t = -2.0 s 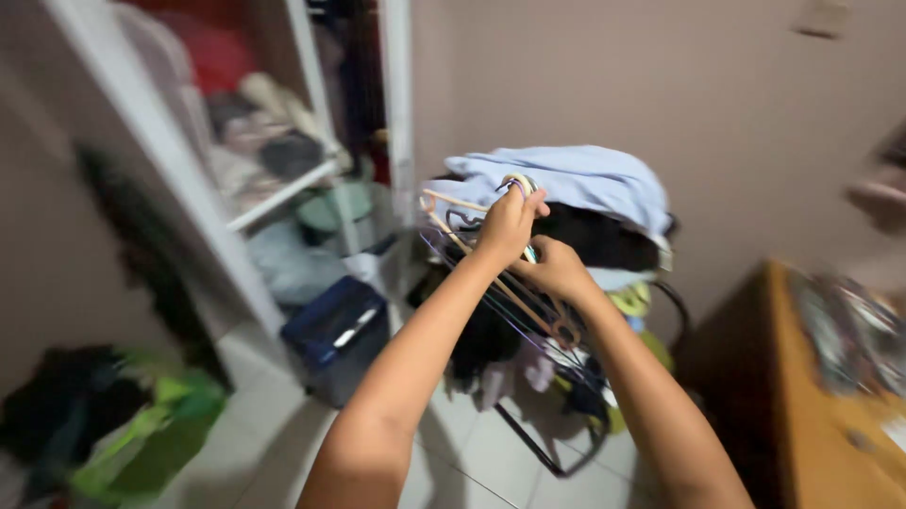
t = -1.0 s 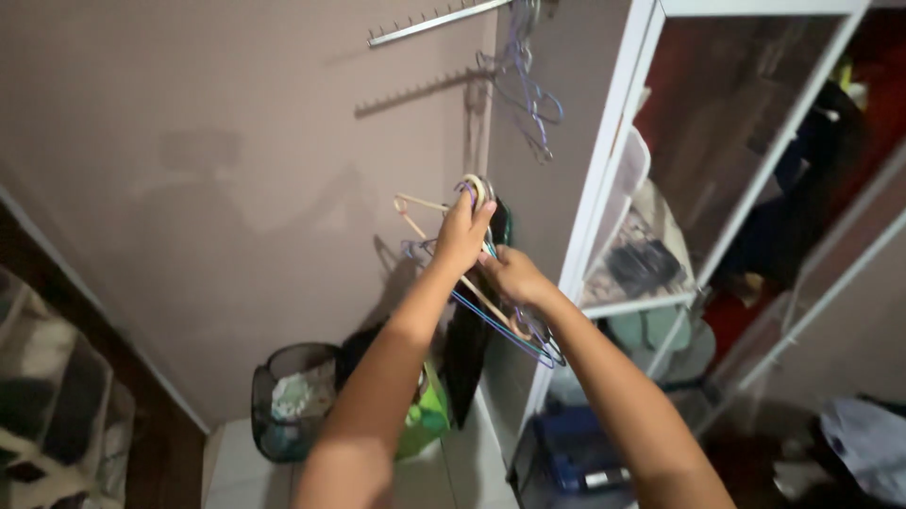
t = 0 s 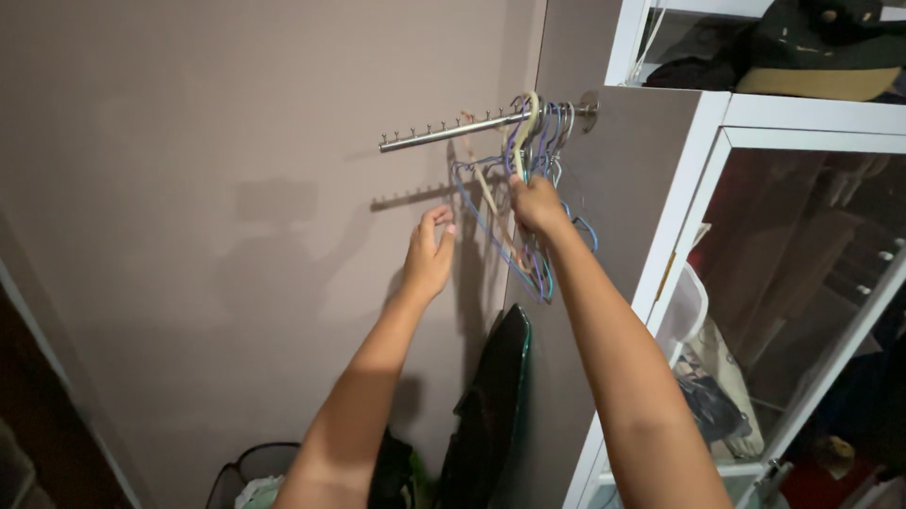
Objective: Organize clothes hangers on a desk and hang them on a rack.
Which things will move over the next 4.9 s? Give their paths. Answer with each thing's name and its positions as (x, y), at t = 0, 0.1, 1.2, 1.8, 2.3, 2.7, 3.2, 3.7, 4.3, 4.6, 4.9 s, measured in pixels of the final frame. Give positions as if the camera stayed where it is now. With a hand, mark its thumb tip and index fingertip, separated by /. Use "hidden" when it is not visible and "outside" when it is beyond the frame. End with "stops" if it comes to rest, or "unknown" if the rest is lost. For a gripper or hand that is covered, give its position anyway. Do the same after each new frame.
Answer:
left hand: (450, 229)/(443, 209) (448, 230)/(440, 210) (439, 240)/(432, 222) (441, 245)/(435, 227) (495, 200)/(489, 189) (535, 166)/(532, 184) (528, 172)/(536, 178) (526, 171)/(526, 183) (524, 175)/(523, 187) stops
right hand: (513, 176)/(515, 198) (512, 172)/(514, 193) (520, 172)/(522, 189) (520, 169)/(526, 190) (518, 172)/(523, 190) (525, 176)/(522, 190) (535, 169)/(523, 178) (535, 164)/(529, 174) (530, 166)/(525, 180) stops

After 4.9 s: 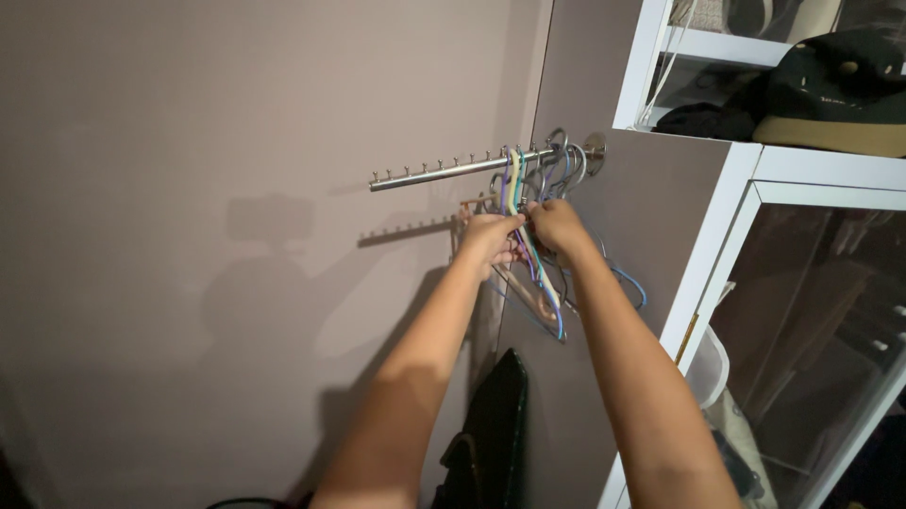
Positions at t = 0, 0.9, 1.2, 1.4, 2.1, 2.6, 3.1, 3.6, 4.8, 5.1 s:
bunch of purple, cream and teal hangers: (527, 247) (516, 252) (518, 252) (523, 249) (510, 270) (510, 270) hidden hidden hidden hidden
left hand: (521, 217)/(521, 227) (515, 225)/(517, 235) (515, 226)/(516, 236) (514, 224)/(516, 235) (493, 302)/(496, 298) (629, 479)/(631, 466) outside unknown
right hand: (529, 202)/(525, 221) (519, 211)/(523, 228) (522, 212)/(524, 229) (527, 208)/(526, 229) (587, 278)/(588, 291) outside unknown

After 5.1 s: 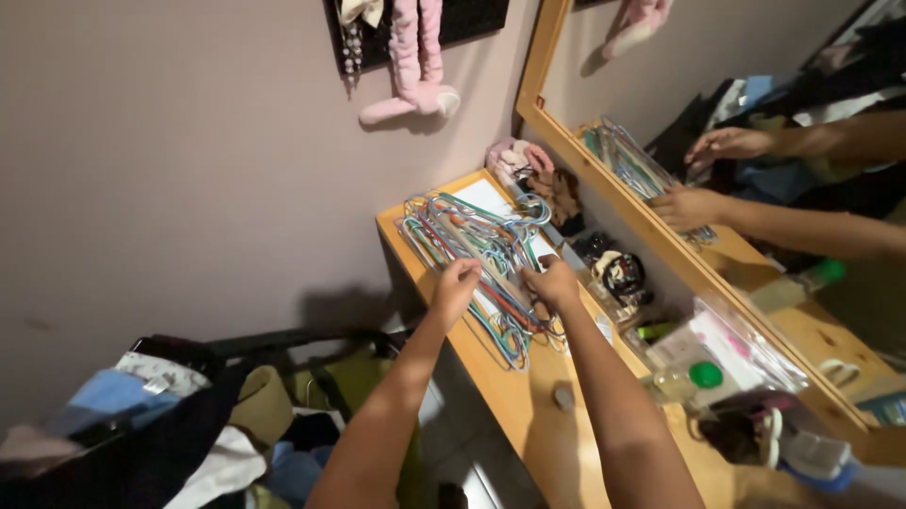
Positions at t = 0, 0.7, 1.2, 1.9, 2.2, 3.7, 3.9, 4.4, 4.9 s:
bunch of blue and grey hangers: (484, 262) (487, 265) (491, 267) (493, 267) (477, 289) outside outside outside hidden
green plastic hanger: hidden (479, 215) (482, 216) (479, 214) (441, 254) outside outside hidden hidden
orange plastic hanger: (495, 286) (496, 284) (500, 284) (509, 297) hidden outside outside outside hidden
left hand: (479, 270)/(480, 264) (475, 262)/(478, 257) (470, 263)/(473, 260) (472, 257)/(467, 243) (515, 261)/(483, 235) outside unknown
right hand: (521, 266)/(542, 258) (512, 266)/(529, 266) (520, 265)/(535, 263) (521, 273)/(539, 260) (508, 306)/(523, 275) outside outside unknown

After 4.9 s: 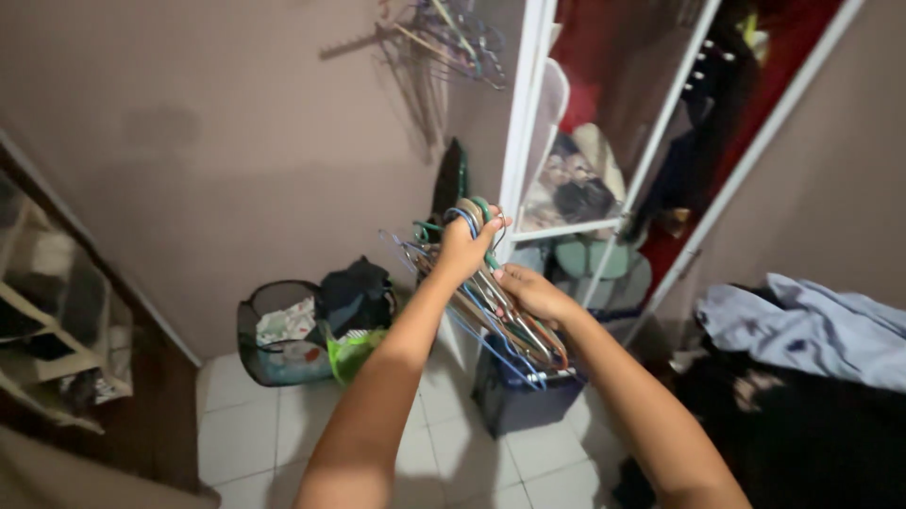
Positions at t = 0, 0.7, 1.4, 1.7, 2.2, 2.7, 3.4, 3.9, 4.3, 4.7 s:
bunch of blue and grey hangers: (474, 294) (432, 222) (417, 162) (408, 140) (402, 128) (404, 130) (405, 115) (408, 113) (406, 121) (403, 130)
thin dark wire hanger: hidden hidden (463, 156) (467, 93) (462, 49) (461, 58) hidden hidden hidden hidden
beige plastic hanger: hidden hidden (437, 150) (427, 126) (420, 115) (423, 117) (430, 99) (442, 84) (458, 60) (457, 58)
green plastic hanger: (484, 259) (436, 190) (424, 142) (416, 123) (408, 108) (412, 108) (417, 98) (420, 95) (417, 101) (414, 109)
orange plastic hanger: (507, 308) (461, 231) (437, 171) (426, 151) (419, 137) (422, 138) (428, 127) (433, 122) (429, 128) (426, 135)
left hand: (496, 222)/(497, 214) (435, 153)/(438, 145) (411, 94)/(417, 92) (401, 67)/(408, 65) (396, 54)/(404, 52) (401, 56)/(407, 54) (404, 44)/(409, 40) (406, 39)/(408, 31) (403, 46)/(407, 38) (400, 55)/(404, 49)
right hand: (494, 275)/(489, 286) (445, 194)/(440, 205) (445, 122)/(439, 134) (454, 52)/(453, 61) (455, 7)/(453, 19) (451, 20)/(449, 35) (429, 37)/(435, 34) (428, 73)/(433, 73) (448, 36)/(455, 35) (457, 28)/(461, 29)

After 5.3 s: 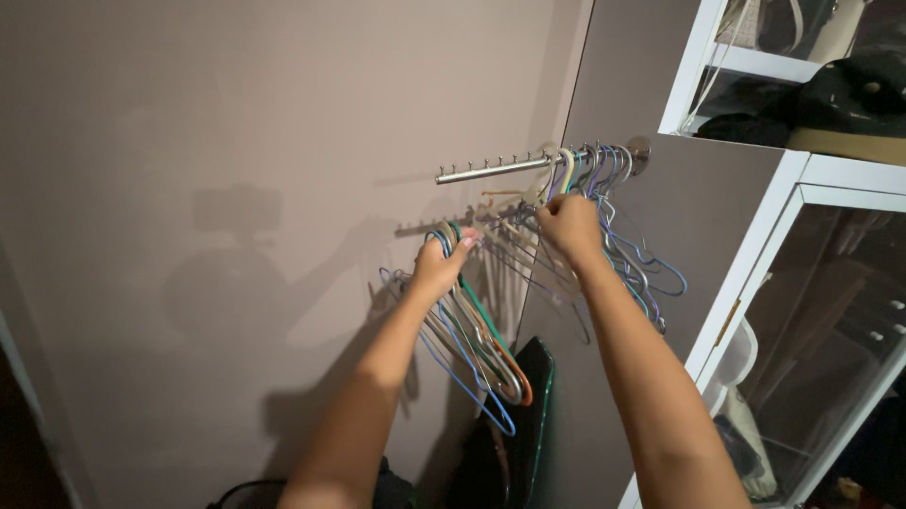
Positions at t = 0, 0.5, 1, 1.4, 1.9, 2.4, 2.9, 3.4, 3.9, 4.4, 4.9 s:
bunch of blue and grey hangers: (457, 329) (455, 329) (478, 322) (477, 323) (470, 328) (464, 333) stops
green plastic hanger: (476, 304) (473, 303) (496, 304) (517, 265) (519, 228) (531, 222) (521, 224) stops
orange plastic hanger: (488, 339) (485, 339) (506, 333) (503, 337) (496, 340) (490, 340) (487, 341) stops
left hand: (468, 240)/(473, 233) (467, 239)/(473, 231) (486, 231)/(490, 219) (482, 231)/(485, 216) (476, 238)/(481, 224) (471, 243)/(476, 230) (469, 242)/(474, 231) stops
right hand: (543, 211)/(547, 213) (532, 217)/(544, 217) (486, 279)/(493, 286) (506, 252)/(513, 256) (532, 206)/(534, 212) (545, 203)/(549, 209) (539, 203)/(545, 204) (538, 204)/(542, 204) (538, 204)/(544, 205) (542, 205)/(546, 205) (536, 208)/(541, 218)

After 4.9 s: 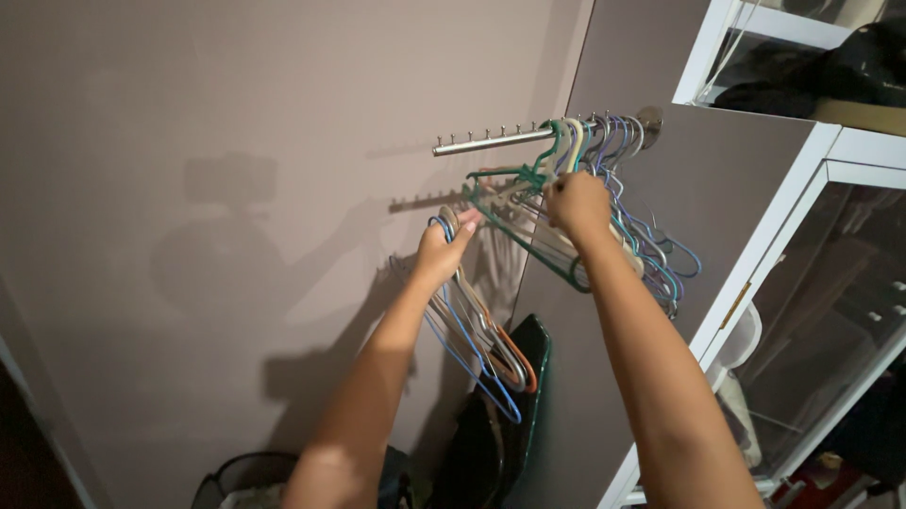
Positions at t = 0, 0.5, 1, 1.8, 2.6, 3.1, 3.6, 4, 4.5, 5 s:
bunch of blue and grey hangers: (464, 317) (472, 308) (484, 303) (482, 307) (471, 310) (469, 307) (467, 308) (466, 310) (475, 307) (477, 298)
orange plastic hanger: (490, 327) (498, 318) (508, 310) (508, 303) (542, 235) (546, 217) (542, 222) (540, 227) stops
left hand: (470, 225)/(475, 212) (482, 214)/(487, 201) (496, 209)/(503, 199) (497, 212)/(502, 200) (478, 211)/(480, 196) (475, 212)/(478, 198) (475, 213)/(477, 200) (473, 213)/(476, 199) (475, 208)/(479, 197) (478, 202)/(477, 189)
right hand: (545, 185)/(550, 195) (547, 190)/(555, 191) (486, 251)/(487, 259) (483, 242)/(483, 251) (531, 170)/(525, 183) (542, 161)/(538, 173) (537, 168)/(544, 181) (529, 178)/(544, 187) (483, 224)/(498, 225) (470, 252)/(476, 253)

